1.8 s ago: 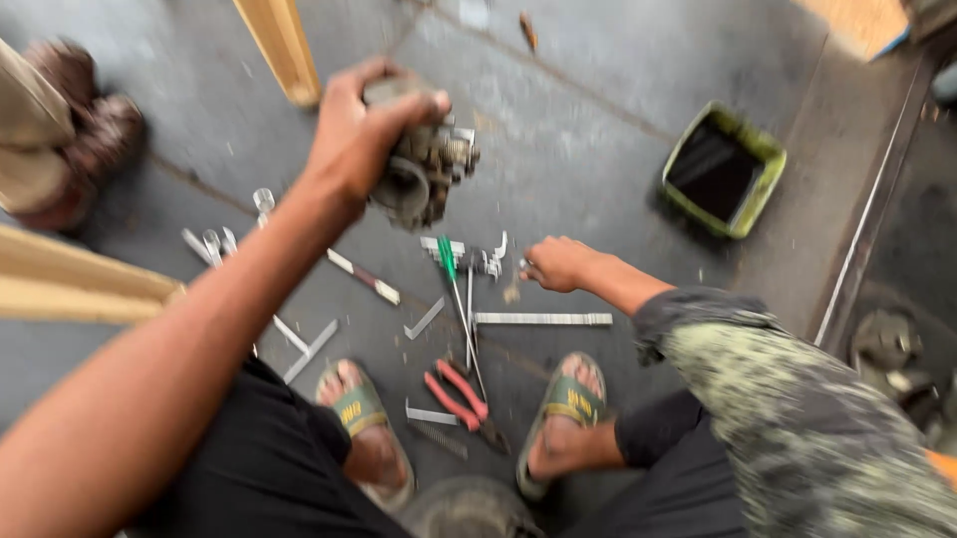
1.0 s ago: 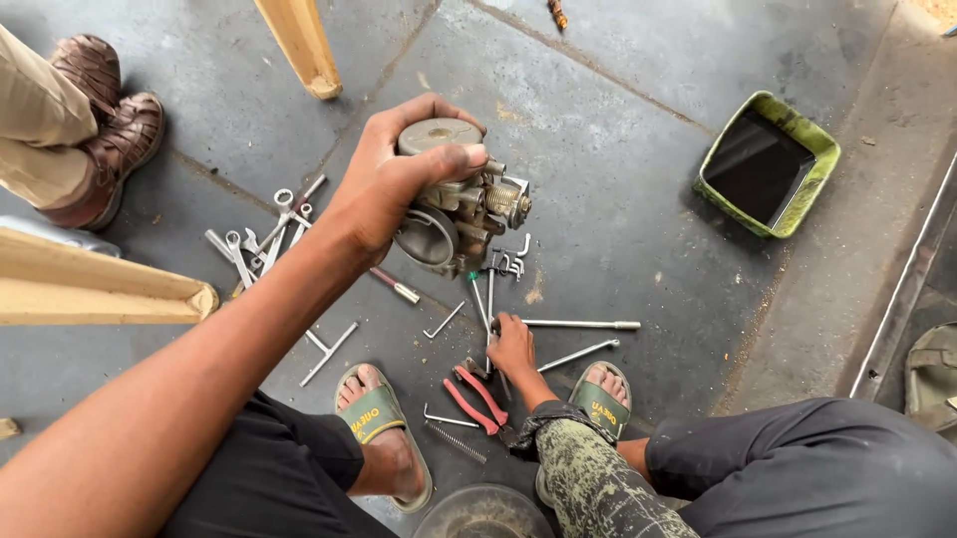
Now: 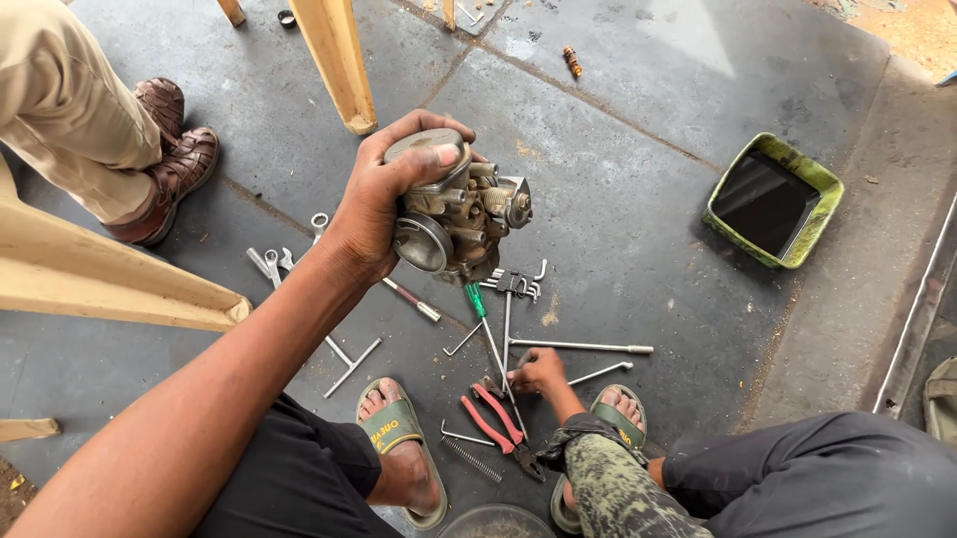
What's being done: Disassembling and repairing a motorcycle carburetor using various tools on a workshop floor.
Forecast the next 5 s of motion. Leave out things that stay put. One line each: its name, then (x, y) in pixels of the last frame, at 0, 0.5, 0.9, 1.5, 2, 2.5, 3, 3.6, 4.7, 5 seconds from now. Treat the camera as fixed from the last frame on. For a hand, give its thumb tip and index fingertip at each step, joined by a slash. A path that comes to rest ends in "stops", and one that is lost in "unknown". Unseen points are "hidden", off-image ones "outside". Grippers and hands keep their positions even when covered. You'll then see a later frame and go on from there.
metal carburetor: (453, 209) (461, 154) (484, 162) (504, 162) (505, 160) (519, 167) (543, 202) stops
idle screw with spring: hidden (578, 108) (566, 167) (590, 159) (588, 158) (594, 167) (601, 177) (607, 187) (613, 181) (599, 184)
left hand: (444, 158)/(465, 139) (404, 88)/(439, 90) (414, 86)/(455, 93) (427, 93)/(464, 93) (430, 89)/(472, 96) (447, 103)/(472, 96) (520, 134)/(531, 150) (553, 162)/(528, 154) stops
right hand: (511, 367)/(520, 364) (598, 119)/(601, 114) (591, 192)/(595, 180) (608, 174)/(617, 175) (598, 186)/(611, 168) (621, 179)/(630, 157) (610, 198)/(620, 166) (635, 179)/(637, 220) (624, 181)/(648, 204) (618, 193)/(643, 217)

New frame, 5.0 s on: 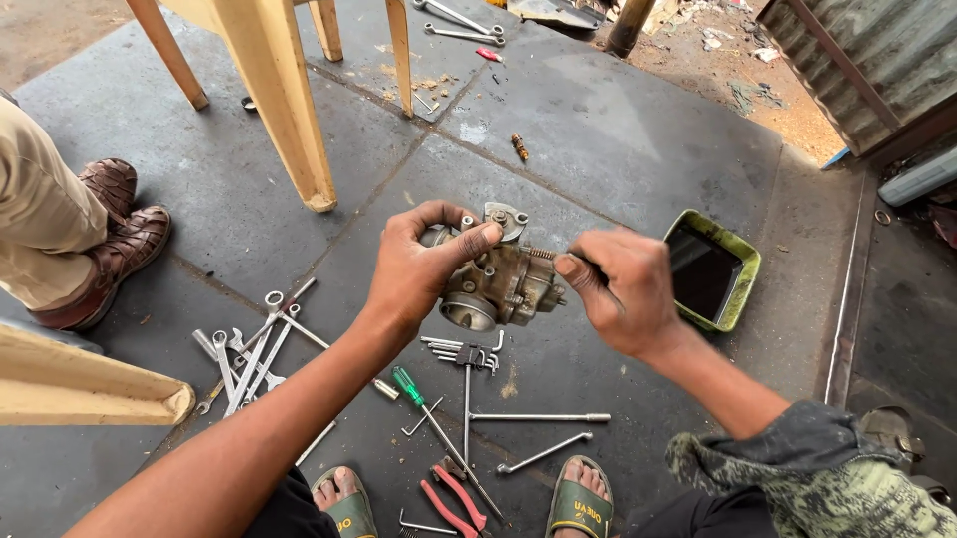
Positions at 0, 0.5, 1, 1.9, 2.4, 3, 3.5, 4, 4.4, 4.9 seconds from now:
metal carburetor: (493, 272) (484, 272) (480, 254) (481, 251) (481, 265) (485, 253) (475, 259) (483, 258) (469, 270) (469, 275)
idle screw with spring: (541, 254) (531, 251) (524, 234) (531, 228) (528, 250) (522, 228) (523, 236) (528, 246) (512, 248) (512, 258)
left hand: (497, 232)/(478, 234) (476, 223)/(469, 236) (483, 222)/(452, 217) (473, 201)/(462, 214) (481, 224)/(456, 220) (464, 201)/(458, 211) (454, 207)/(458, 219) (465, 216)/(453, 210) (446, 222)/(444, 229) (449, 229)/(444, 233)
right hand: (558, 264)/(584, 283) (526, 263)/(568, 259) (545, 220)/(565, 266) (528, 241)/(563, 236) (543, 233)/(558, 275) (538, 233)/(565, 257) (524, 253)/(553, 241) (545, 234)/(557, 278) (511, 260)/(541, 257) (518, 257)/(540, 277)

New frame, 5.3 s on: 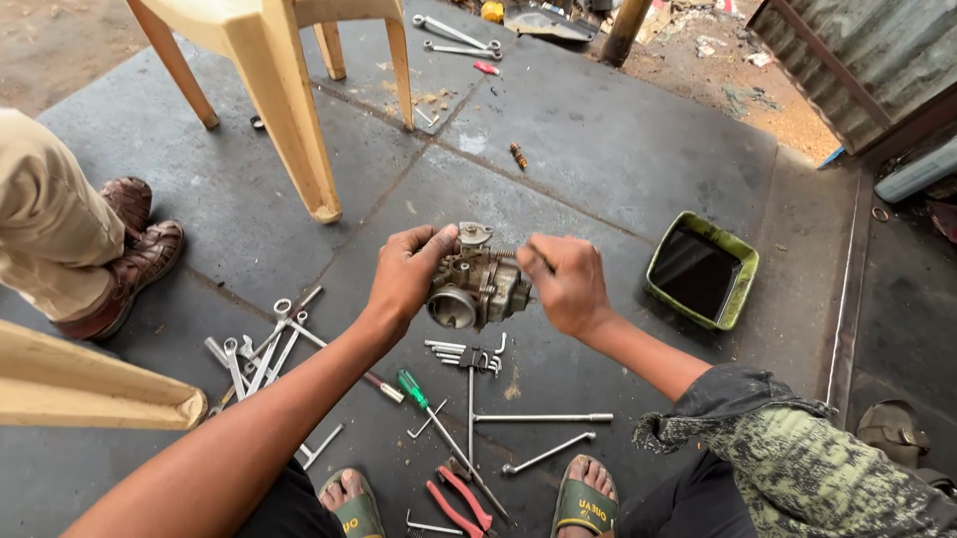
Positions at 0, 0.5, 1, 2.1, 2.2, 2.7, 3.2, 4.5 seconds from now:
metal carburetor: (476, 281) (481, 292) (463, 310) (450, 289) (454, 290) (483, 297) (498, 305) (500, 322)
idle screw with spring: (505, 254) (499, 266) (486, 291) (475, 264) (480, 265) (507, 273) (523, 284) (530, 285)
red-handled pliers: (462, 505) (462, 505) (462, 505) (540, 310) (565, 271) (600, 208) (568, 192) (572, 197)
left hand: (457, 231)/(456, 249) (499, 315)/(460, 248) (480, 342)/(449, 269) (472, 317)/(428, 248) (476, 314)/(433, 246) (499, 328)/(467, 259) (519, 334)/(481, 274) (516, 343)/(488, 279)
right hand: (518, 251)/(545, 277) (509, 244)/(535, 280) (504, 314)/(519, 313) (542, 281)/(544, 263) (576, 241)/(574, 231) (612, 225)/(609, 168) (582, 228)/(608, 146) (560, 241)/(575, 127)

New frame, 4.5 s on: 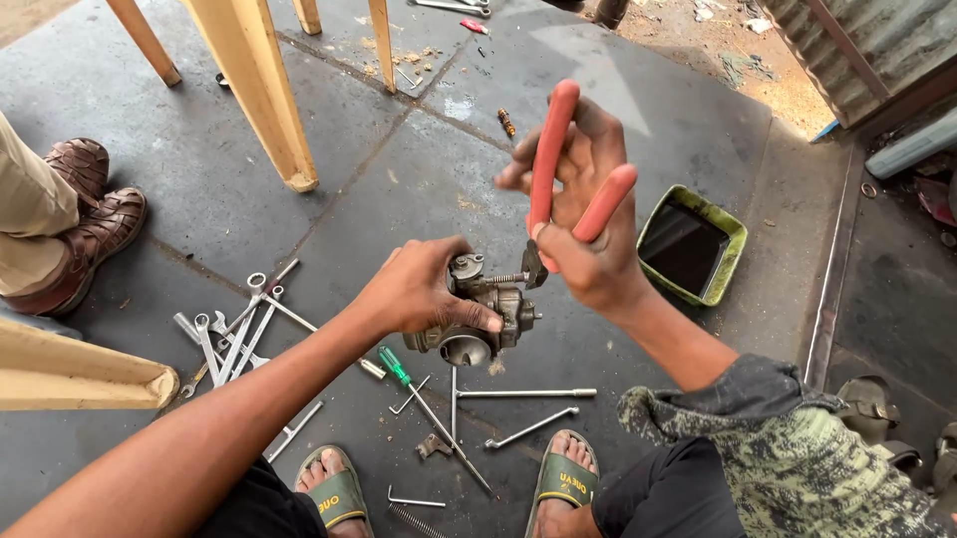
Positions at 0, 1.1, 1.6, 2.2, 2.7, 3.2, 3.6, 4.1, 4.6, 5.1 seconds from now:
metal carburetor: (478, 311) (479, 314) (494, 299) (483, 318) (472, 311) (475, 314) (475, 315) (480, 311) (504, 315) (486, 313)
idle screw with spring: (510, 278) (510, 288) (525, 296) (515, 294) (505, 291) (504, 293) (499, 293) (505, 289) (533, 320) (513, 290)
red-handled pliers: (561, 202) (572, 200) (593, 196) (569, 220) (595, 205) (560, 206) (549, 206) (553, 213) (585, 233) (567, 220)
left hand: (495, 335)/(466, 262) (496, 350)/(472, 268) (499, 354)/(487, 264) (497, 357)/(476, 269) (488, 352)/(459, 265) (492, 354)/(460, 273) (495, 353)/(460, 274) (502, 350)/(463, 274) (499, 364)/(500, 279) (498, 356)/(472, 268)
right hand: (545, 228)/(567, 94) (557, 229)/(601, 96) (586, 178)/(642, 93) (564, 217)/(571, 114) (620, 185)/(650, 111) (582, 202)/(594, 109) (583, 216)/(589, 120) (587, 208)/(603, 106) (582, 181)/(580, 157) (579, 208)/(587, 131)

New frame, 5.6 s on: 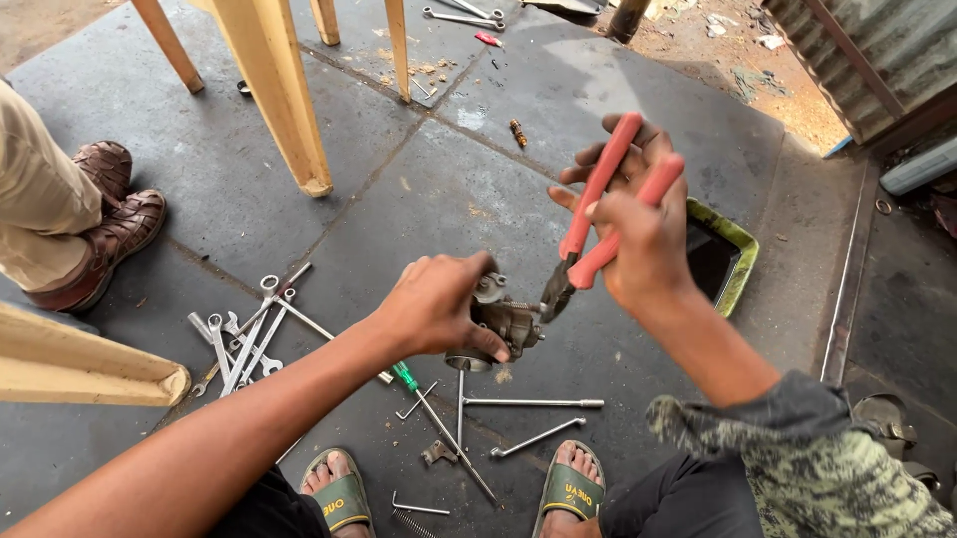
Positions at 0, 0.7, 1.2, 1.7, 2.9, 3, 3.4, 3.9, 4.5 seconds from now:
idle screw with spring: (525, 306) (525, 308) (517, 285) (513, 286) (523, 295) (521, 293) (525, 290) (525, 293) (519, 296)
red-handled pliers: (595, 227) (598, 225) (589, 224) (581, 227) (593, 218) (582, 221) (589, 218) (603, 207) (586, 213)
left hand: (503, 365)/(486, 281) (499, 363)/(486, 281) (507, 346)/(477, 264) (506, 343)/(473, 264) (510, 358)/(482, 269) (511, 353)/(482, 263) (516, 353)/(482, 267) (513, 356)/(481, 267) (514, 361)/(478, 275)
right hand: (600, 209)/(607, 126) (603, 196)/(609, 126) (597, 234)/(618, 134) (586, 238)/(623, 124) (583, 233)/(630, 98) (574, 248)/(623, 109) (580, 235)/(636, 112) (589, 218)/(670, 101) (576, 221)/(612, 119)

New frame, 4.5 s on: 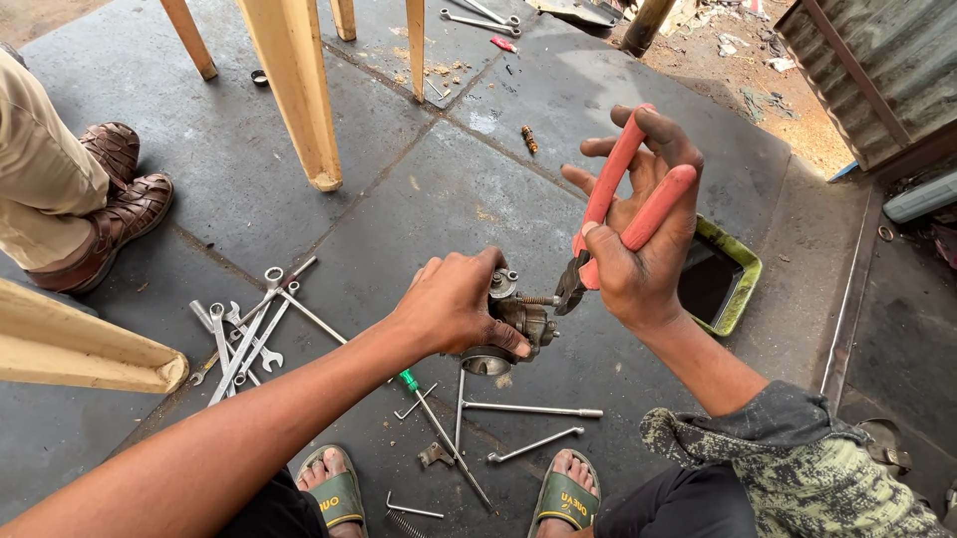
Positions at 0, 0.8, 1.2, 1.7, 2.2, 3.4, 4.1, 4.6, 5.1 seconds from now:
metal carburetor: (507, 320) (536, 310) (514, 321) (522, 317) (512, 312) (535, 305) (537, 304) (518, 296) (516, 303)
idle screw with spring: (538, 300) (562, 320) (550, 301) (553, 307) (542, 296) (560, 323) (562, 312) (544, 285) (540, 293)
red-handled pliers: (610, 221) (612, 242) (608, 232) (622, 222) (622, 221) (607, 249) (628, 239) (637, 221) (620, 212)
left hand: (526, 365)/(492, 278) (528, 359)/(540, 278) (529, 361)/(502, 272) (531, 364)/(511, 280) (524, 354)/(501, 264) (517, 351)/(541, 275) (534, 352)/(537, 267) (526, 341)/(502, 259) (525, 351)/(499, 270)
right hand: (598, 229)/(642, 131) (611, 204)/(625, 153) (592, 247)/(628, 120) (620, 204)/(645, 112) (618, 221)/(656, 105) (608, 197)/(607, 169) (635, 190)/(661, 152) (639, 193)/(698, 99) (622, 210)/(664, 95)

